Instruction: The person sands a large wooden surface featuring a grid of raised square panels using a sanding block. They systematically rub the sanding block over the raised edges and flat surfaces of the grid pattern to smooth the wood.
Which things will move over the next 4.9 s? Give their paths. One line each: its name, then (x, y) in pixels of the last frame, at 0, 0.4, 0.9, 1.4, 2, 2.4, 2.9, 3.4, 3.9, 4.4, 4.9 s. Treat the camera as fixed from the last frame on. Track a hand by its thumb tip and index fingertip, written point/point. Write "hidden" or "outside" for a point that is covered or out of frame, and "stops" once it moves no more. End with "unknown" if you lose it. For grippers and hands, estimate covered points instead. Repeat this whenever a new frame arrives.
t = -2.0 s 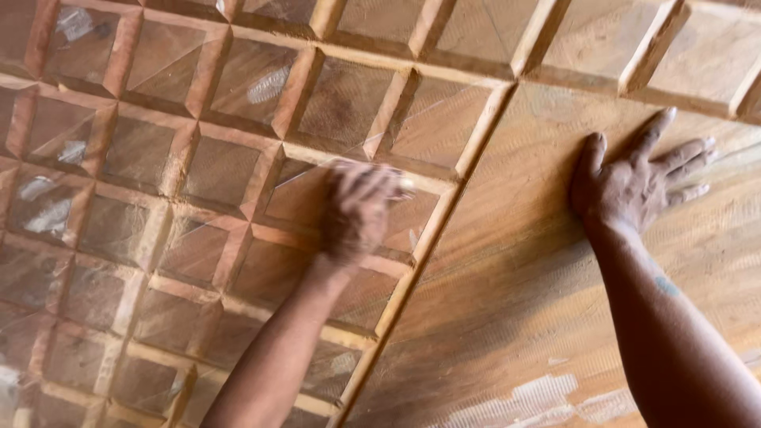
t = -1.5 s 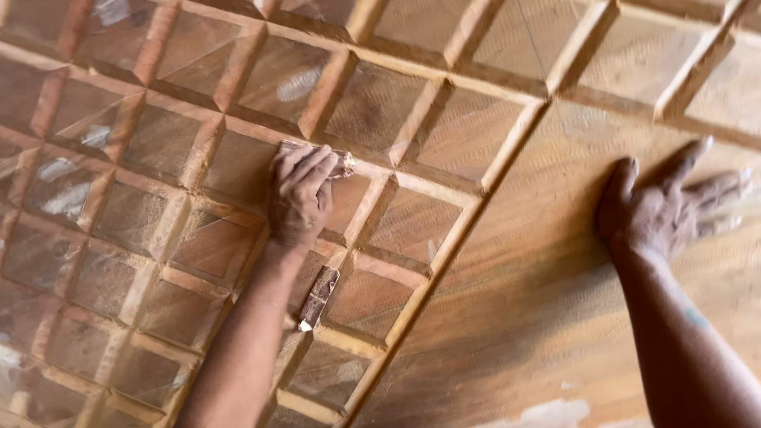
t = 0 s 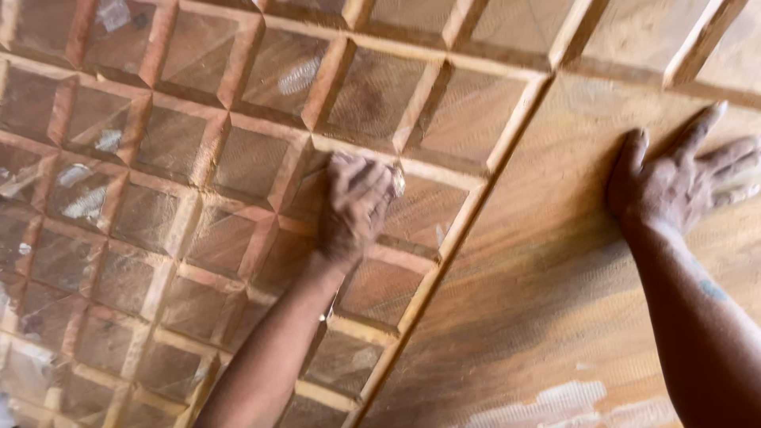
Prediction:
sandpaper-wrapped sanding block: (376, 174) (360, 157) (339, 161) (349, 204) (385, 143) (394, 132) (366, 187) (371, 185) (397, 125) (368, 173) (357, 182)
left hand: (365, 172)/(368, 165) (372, 174)/(372, 163) (339, 170)/(335, 159) (374, 209)/(336, 201) (393, 158)/(363, 155) (397, 159)/(366, 153) (382, 185)/(356, 181) (386, 183)/(356, 148) (398, 151)/(364, 116) (385, 171)/(337, 140) (373, 181)/(345, 159)

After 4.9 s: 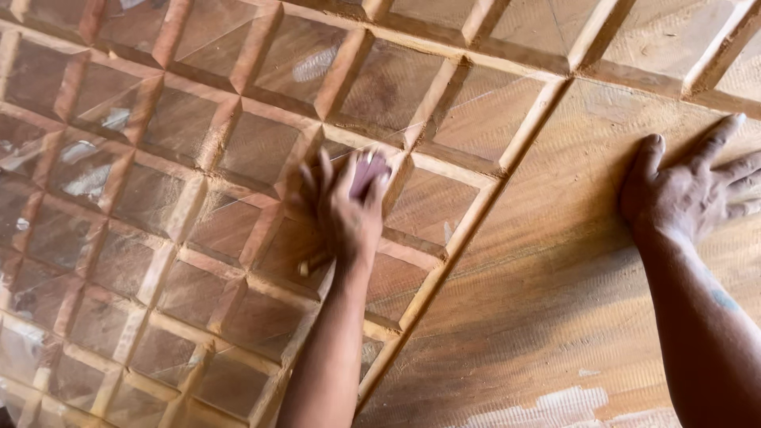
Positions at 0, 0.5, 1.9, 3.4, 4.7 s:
sandpaper-wrapped sanding block: (367, 175) (386, 140) (378, 197) (454, 110) (474, 77)
left hand: (383, 175)/(356, 150) (395, 159)/(367, 138) (379, 202)/(374, 195) (452, 104)/(461, 87) (469, 89)/(471, 72)
right hand: (657, 137)/(757, 118) (663, 141)/outside (674, 134)/outside (694, 123)/outside (697, 130)/outside

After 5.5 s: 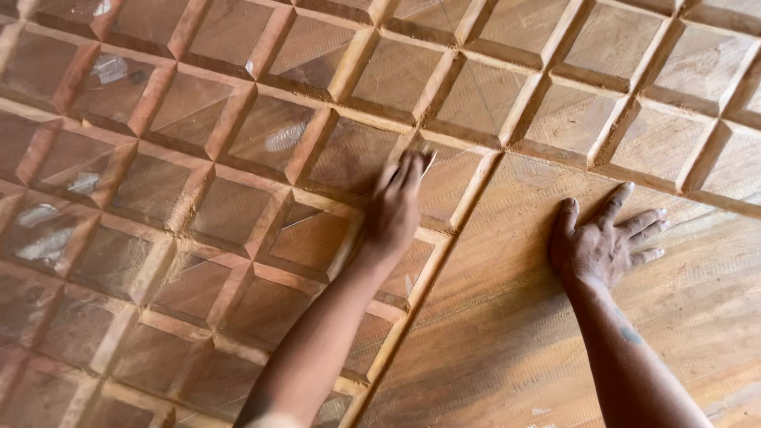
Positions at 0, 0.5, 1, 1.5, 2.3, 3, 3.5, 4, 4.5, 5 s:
sandpaper-wrapped sanding block: (419, 164) (443, 138) (434, 159) (409, 202) (401, 189) (420, 164) (396, 204) (412, 156) (436, 133) (414, 182)
left hand: (406, 174)/(412, 157) (429, 151)/(436, 138) (426, 164)/(430, 151) (401, 199)/(407, 183) (396, 186)/(406, 170) (409, 169)/(416, 153) (393, 195)/(406, 179) (402, 166)/(410, 154) (418, 157)/(428, 139) (404, 184)/(418, 162)

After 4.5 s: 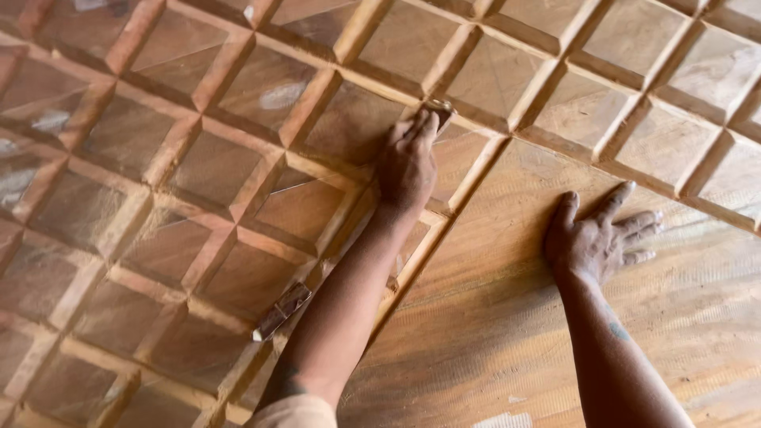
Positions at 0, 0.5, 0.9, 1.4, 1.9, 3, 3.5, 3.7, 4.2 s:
sandpaper-wrapped sanding block: (435, 118) (410, 168) (401, 174) (382, 188) (372, 149) (387, 138) (358, 171) (405, 95) (401, 96)
left hand: (415, 142)/(426, 124) (400, 169)/(415, 147) (390, 178)/(402, 153) (374, 189)/(386, 171) (378, 153)/(355, 156) (393, 140)/(374, 142) (368, 162)/(352, 174) (403, 108)/(388, 116) (402, 117)/(379, 115)

